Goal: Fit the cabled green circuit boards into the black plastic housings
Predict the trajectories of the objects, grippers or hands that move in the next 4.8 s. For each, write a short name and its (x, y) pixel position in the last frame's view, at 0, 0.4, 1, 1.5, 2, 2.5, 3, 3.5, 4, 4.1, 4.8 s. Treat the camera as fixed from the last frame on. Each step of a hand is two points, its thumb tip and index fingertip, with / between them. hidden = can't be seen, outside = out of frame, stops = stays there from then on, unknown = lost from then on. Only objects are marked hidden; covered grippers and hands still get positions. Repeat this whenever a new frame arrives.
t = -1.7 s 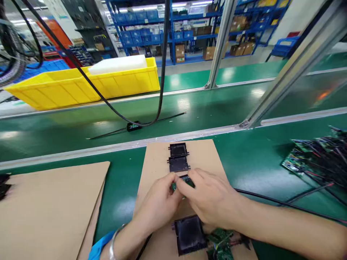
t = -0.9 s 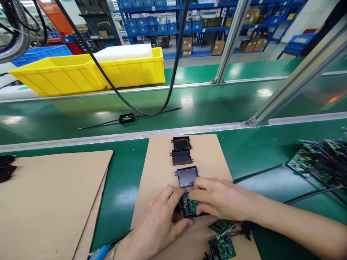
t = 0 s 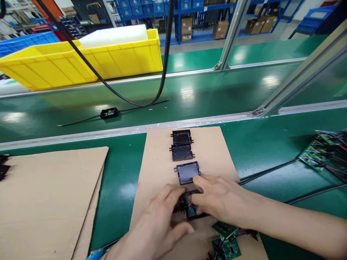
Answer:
black plastic housing: (194, 206) (195, 205) (194, 207) (200, 210) (201, 215) (203, 203) (202, 201) (202, 199) (202, 197) (204, 196) (215, 200)
cabled green circuit board: (193, 206) (198, 206) (197, 208) (204, 213) (204, 220) (206, 204) (206, 201) (205, 198) (204, 196) (206, 195) (218, 199)
left hand: (186, 220)/(186, 192) (178, 207)/(183, 215) (169, 217)/(181, 202) (174, 204)/(182, 204) (171, 205)/(183, 202) (187, 218)/(202, 207) (191, 216)/(202, 206) (193, 216)/(200, 207) (183, 221)/(204, 200) (187, 222)/(203, 201) (197, 223)/(208, 201)
right hand: (199, 203)/(200, 206) (199, 203)/(202, 207) (193, 208)/(196, 203) (185, 209)/(189, 195) (186, 198)/(183, 195) (207, 216)/(199, 196) (227, 192)/(222, 194) (219, 201)/(215, 209) (216, 198)/(213, 205) stops

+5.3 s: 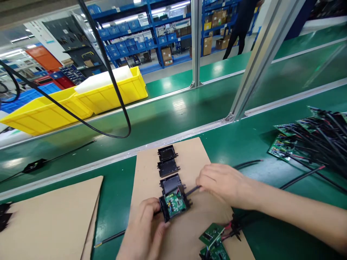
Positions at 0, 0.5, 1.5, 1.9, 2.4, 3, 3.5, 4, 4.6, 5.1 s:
black plastic housing: (175, 204) (81, 151) stops
cabled green circuit board: (175, 203) (81, 151) stops
black plastic housing: (171, 184) (171, 184) (171, 184) (182, 202) (181, 201) (181, 202) (180, 202) (179, 203) (180, 203) (183, 201)
cabled green circuit board: (212, 235) (212, 235) (181, 211) (180, 199) (180, 202) (181, 203) (181, 204) (180, 204) (179, 204) (182, 203)
left hand: (159, 218)/(160, 211) (148, 138)/(147, 135) (184, 211)/(183, 208) (173, 214)/(169, 192) (174, 213)/(173, 192) (174, 212)/(172, 192) (175, 212)/(173, 193) (169, 209)/(171, 198) (161, 213)/(172, 209) (160, 213)/(169, 206)
right hand: (201, 185)/(201, 187) (193, 124)/(189, 122) (189, 210)/(178, 199) (188, 196)/(184, 198) (186, 198)/(184, 200) (182, 194)/(180, 197) (183, 197)/(182, 200) (183, 197)/(185, 202) (181, 198)/(185, 201) (173, 206)/(171, 192)

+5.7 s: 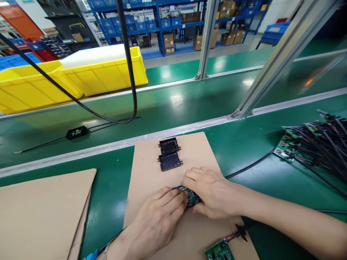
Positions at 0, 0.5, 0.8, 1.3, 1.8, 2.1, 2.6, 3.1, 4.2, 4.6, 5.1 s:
black plastic housing: (188, 196) (184, 194) (184, 192) (187, 192) (195, 193) (194, 192) (201, 199) (195, 195) (190, 197) (198, 202) (154, 115)
cabled green circuit board: (189, 196) (184, 191) (185, 192) (187, 190) (194, 190) (194, 189) (202, 200) (196, 194) (190, 194) (200, 202) (154, 114)
left hand: (179, 212)/(191, 202) (175, 215)/(189, 203) (178, 217)/(189, 204) (171, 219)/(190, 193) (176, 216)/(197, 189) (179, 217)/(193, 194) (179, 212)/(196, 189) (180, 218)/(193, 192) (176, 213)/(194, 195) (183, 212)/(195, 192) (151, 125)/(148, 107)
right hand: (196, 209)/(189, 194) (211, 188)/(205, 187) (202, 193)/(203, 200) (205, 189)/(210, 200) (202, 192)/(200, 193) (201, 192)/(200, 194) (203, 189)/(203, 191) (202, 196)/(202, 198) (205, 190)/(197, 192) (205, 190)/(202, 193) (209, 102)/(203, 101)

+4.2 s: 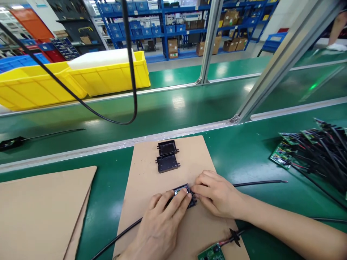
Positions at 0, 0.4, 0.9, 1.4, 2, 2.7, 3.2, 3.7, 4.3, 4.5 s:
black plastic housing: (183, 197) (191, 202) (152, 117) (116, 134) stops
cabled green circuit board: (183, 195) (192, 202) (152, 116) (116, 133) stops
black plastic housing: (168, 163) (168, 163) (168, 163) (172, 173) (180, 197) (181, 201) (181, 222) (183, 225) stops
cabled green circuit board: (211, 254) (211, 254) (211, 254) (213, 257) (194, 220) (179, 198) (180, 219) (182, 224) stops
left hand: (171, 214)/(189, 197) (178, 213)/(190, 194) (150, 126)/(148, 109) (171, 182)/(174, 182) (194, 234)/(199, 235) (174, 213)/(174, 191) (180, 236)/(175, 214) (177, 246)/(178, 214) (161, 236)/(167, 242) (162, 228)/(169, 241)
right hand: (200, 193)/(193, 194) (200, 192)/(198, 195) (207, 106)/(201, 105) (231, 258)/(225, 253) (200, 227)/(191, 222) (185, 197)/(181, 194) (189, 215)/(185, 218) (184, 226)/(187, 225) stops

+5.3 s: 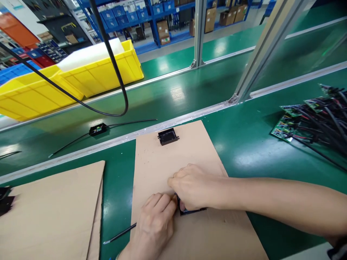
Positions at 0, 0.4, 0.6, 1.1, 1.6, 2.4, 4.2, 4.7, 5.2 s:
black plastic housing: (189, 204) (191, 199) (193, 197) (193, 199) (190, 198) (190, 198) (137, 113) stops
cabled green circuit board: (186, 206) (191, 197) (194, 196) (194, 198) (191, 196) (190, 194) (137, 112) stops
black plastic housing: (168, 136) (168, 136) (168, 136) (168, 136) (168, 136) (168, 136) hidden hidden (189, 201)
bunch of black plastic housings: hidden hidden hidden hidden hidden hidden outside outside (143, 191)
left hand: (166, 206)/(176, 210) (190, 229)/(196, 211) (190, 218)/(196, 201) (183, 216)/(193, 204) (186, 221)/(193, 204) (189, 216)/(197, 196) outside outside (149, 178)/(150, 180)
right hand: (181, 207)/(177, 193) (198, 219)/(193, 193) (198, 212)/(192, 195) (199, 213)/(195, 195) (214, 193)/(218, 201) (208, 198)/(207, 200) unknown

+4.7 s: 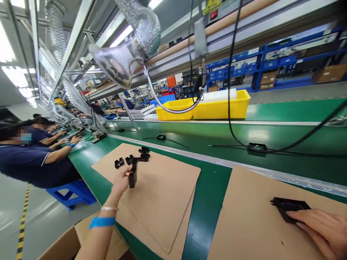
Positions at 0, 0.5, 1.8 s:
bunch of black plastic housings: (133, 174) (285, 230) hidden
left hand: (140, 170)/(139, 166) (268, 218)/(267, 220) unknown

